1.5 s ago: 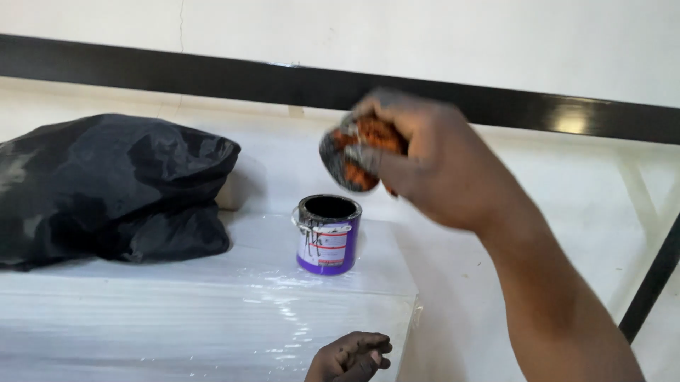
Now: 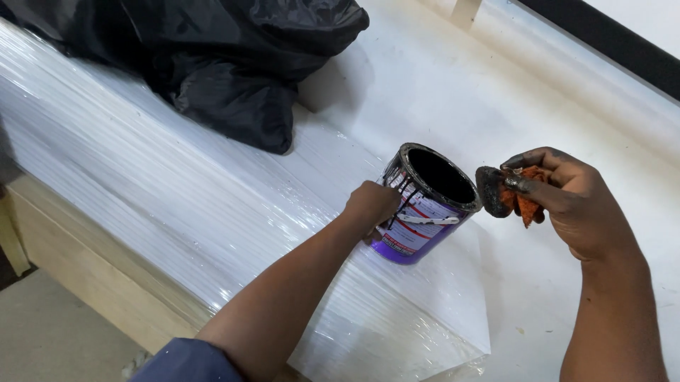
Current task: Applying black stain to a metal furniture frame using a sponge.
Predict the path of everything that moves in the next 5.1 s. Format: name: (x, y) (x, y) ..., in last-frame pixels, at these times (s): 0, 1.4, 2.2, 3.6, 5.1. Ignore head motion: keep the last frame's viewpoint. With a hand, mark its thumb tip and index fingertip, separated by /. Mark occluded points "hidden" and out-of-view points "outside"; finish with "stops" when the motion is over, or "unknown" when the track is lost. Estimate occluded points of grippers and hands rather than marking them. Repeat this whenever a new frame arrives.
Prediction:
black-stained orange sponge: (510, 193) hidden outside outside outside
left hand: (384, 201)/(388, 217) outside outside outside outside
right hand: (513, 180)/(509, 175) outside outside outside outside

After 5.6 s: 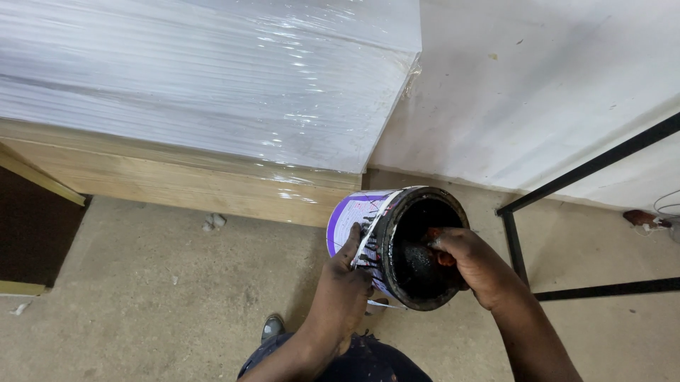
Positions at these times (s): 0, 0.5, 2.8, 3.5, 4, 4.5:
purple can of black stain: (395, 243) (398, 242) outside outside stops
black-stained orange sponge: (429, 254) (428, 268) hidden hidden outside outside
left hand: (374, 270)/(355, 225) (373, 272)/(359, 222) outside (669, 74)/(662, 78) outside outside

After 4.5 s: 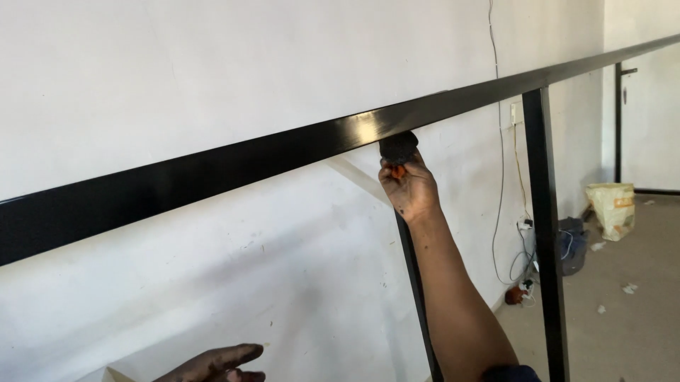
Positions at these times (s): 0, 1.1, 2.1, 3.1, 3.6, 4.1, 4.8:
black-stained orange sponge: (398, 152) (232, 163) outside (388, 138) (432, 140) (523, 88) (191, 153)
left hand: (208, 352)/(262, 340) outside outside (283, 381)/(292, 356) unknown
right hand: (397, 161)/(405, 144) (223, 167)/(229, 156) outside (387, 133)/(388, 132) (431, 145)/(432, 141) (526, 77)/(537, 79) (171, 146)/(190, 142)

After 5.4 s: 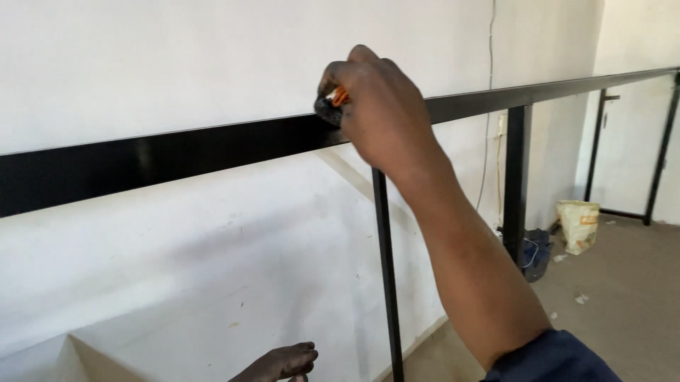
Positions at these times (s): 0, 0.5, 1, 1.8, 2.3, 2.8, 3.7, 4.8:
black-stained orange sponge: (333, 105) (501, 90) (523, 98) (567, 102) (524, 213) (503, 231) (509, 119) (495, 115)
left hand: (304, 373)/(311, 365) (429, 297)/(433, 291) (433, 271)/(433, 265) (503, 262)/(505, 253) (498, 240)/(490, 233) (505, 220)/(501, 207) (504, 116)/(503, 122) (489, 116)/(486, 122)
right hand: (364, 108)/(328, 102) (514, 95)/(502, 80) (523, 91)/(521, 96) (568, 99)/(568, 91) (535, 205)/(517, 208) (501, 237)/(483, 248) (580, 179)/(586, 175) (591, 191)/(598, 185)

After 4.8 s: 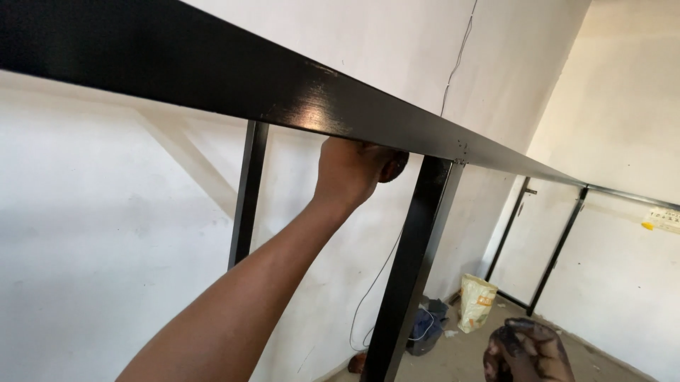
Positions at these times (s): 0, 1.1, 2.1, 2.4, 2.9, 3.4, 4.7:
black-stained orange sponge: (392, 166) (430, 245) (394, 360) (400, 309) outside (377, 337) hidden
left hand: (382, 164)/(372, 172) (429, 253)/(417, 259) (383, 360)/(390, 364) (390, 302)/(387, 297) outside (367, 343)/(371, 331) unknown
right hand: (504, 335)/(515, 326) (458, 328)/(460, 332) (480, 363)/(489, 368) (463, 357)/(469, 356) (425, 337)/(430, 335) (430, 349)/(437, 346) unknown

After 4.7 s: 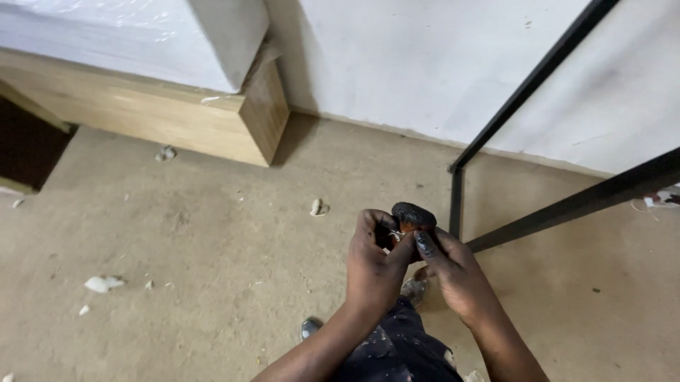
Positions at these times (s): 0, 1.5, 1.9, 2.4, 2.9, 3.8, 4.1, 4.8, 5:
purple can of black stain: hidden outside outside outside outside outside outside outside (157, 32)
black-stained orange sponge: (412, 223) (167, 84) (161, 58) (171, 53) outside outside (217, 63) outside outside
left hand: (410, 232)/(394, 229) (82, 129)/(80, 147) (75, 69)/(69, 79) outside outside outside outside outside outside/(111, 12)
right hand: (416, 238)/(401, 235) (170, 73)/(173, 69) (165, 48)/(172, 47) (166, 43)/(190, 42) outside outside (235, 64)/(233, 59) outside outside

